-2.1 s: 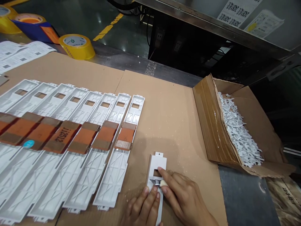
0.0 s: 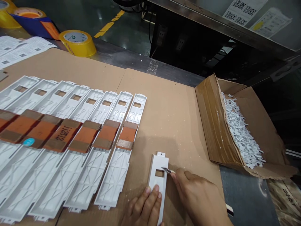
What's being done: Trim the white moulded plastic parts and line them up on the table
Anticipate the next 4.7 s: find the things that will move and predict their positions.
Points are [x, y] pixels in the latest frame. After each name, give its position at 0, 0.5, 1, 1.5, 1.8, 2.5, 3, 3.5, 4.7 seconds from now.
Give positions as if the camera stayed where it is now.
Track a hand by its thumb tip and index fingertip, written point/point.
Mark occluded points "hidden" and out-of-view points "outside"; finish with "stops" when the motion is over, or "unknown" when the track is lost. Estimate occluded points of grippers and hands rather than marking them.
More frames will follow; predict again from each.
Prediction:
white plastic part with one square hole: [157, 191] [157, 191] [157, 194] outside [159, 202] [160, 202] [161, 201] [161, 201] [158, 204]
utility knife: [192, 186] [190, 184] [207, 197] [211, 211] [213, 221] [186, 209] [184, 207] [194, 201] [177, 162]
left hand: [164, 219]/[162, 195] [165, 219]/[162, 194] outside outside outside/[160, 200] outside/[160, 202] outside/[160, 202] outside/[161, 202] outside/[158, 208]
right hand: [178, 172]/[180, 182] [180, 173]/[182, 183] [204, 199]/[195, 195] unknown

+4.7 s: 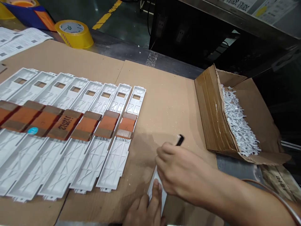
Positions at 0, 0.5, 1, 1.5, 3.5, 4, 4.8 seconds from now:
white plastic part with one square hole: [158, 188] [160, 187] [160, 187] [161, 184] hidden hidden outside
utility knife: [175, 149] [185, 180] [174, 207] [180, 181] hidden hidden hidden
left hand: [155, 209]/[157, 192] [159, 210]/[158, 187] [162, 213]/[160, 189] [162, 211]/[160, 187] unknown
right hand: [167, 178]/[171, 178] [181, 181]/[176, 169] [172, 195]/[159, 184] [178, 183]/[176, 180] unknown

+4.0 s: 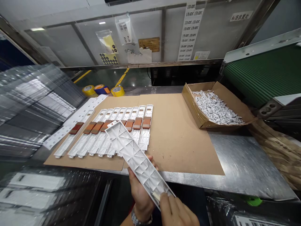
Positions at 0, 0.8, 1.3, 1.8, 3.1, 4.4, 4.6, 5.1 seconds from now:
white plastic part with one square hole: [139, 164] [159, 199] [159, 204] [156, 206] [91, 223] [65, 173] [63, 167] [58, 154]
utility knife: hidden [176, 191] [173, 194] [170, 195] [158, 153] hidden hidden hidden
left hand: [132, 165]/[149, 157] [166, 176]/[177, 184] [166, 180]/[176, 191] [164, 180]/[175, 192] [113, 184]/[122, 204] [55, 180]/[69, 169] unknown

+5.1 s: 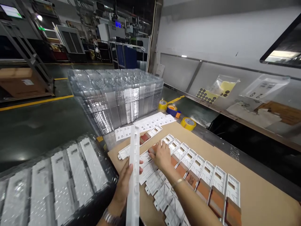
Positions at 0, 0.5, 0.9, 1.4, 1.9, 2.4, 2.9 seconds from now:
white plastic part with one square hole: [134, 179] [140, 173] [140, 173] [144, 184] [147, 199] [147, 204] [149, 197]
taped orange-brown block: [155, 149] [156, 154] [158, 152] [152, 177] [149, 198] [149, 207] [146, 206]
left hand: [133, 165]/[138, 161] [141, 157]/[147, 160] [142, 157]/[148, 160] [144, 166]/[150, 165] [142, 186]/[145, 180] [149, 202]/[152, 182] [147, 212]/[150, 190]
right hand: [152, 155]/[157, 145] [153, 153]/[157, 148] [155, 150]/[157, 149] [154, 188]/[154, 158] [152, 214]/[149, 182] outside/[151, 188] [152, 188]/[157, 169]

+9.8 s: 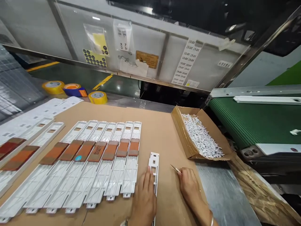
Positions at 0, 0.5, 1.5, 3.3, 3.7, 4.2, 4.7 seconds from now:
utility knife: [184, 175] [173, 168] [172, 172] [159, 141] [184, 174] hidden hidden
white plastic part with several cutouts: [153, 187] [155, 183] [155, 180] [155, 183] [150, 185] [154, 193] [156, 182]
left hand: [148, 192]/[153, 172] [150, 197]/[155, 174] [156, 185]/[156, 176] [153, 190]/[156, 178] [146, 197]/[159, 179] [161, 199]/[162, 197] [154, 207]/[161, 183]
right hand: [181, 173]/[180, 175] [168, 169]/[164, 164] [168, 174]/[163, 167] [159, 156]/[161, 157] [187, 176]/[179, 170] unknown

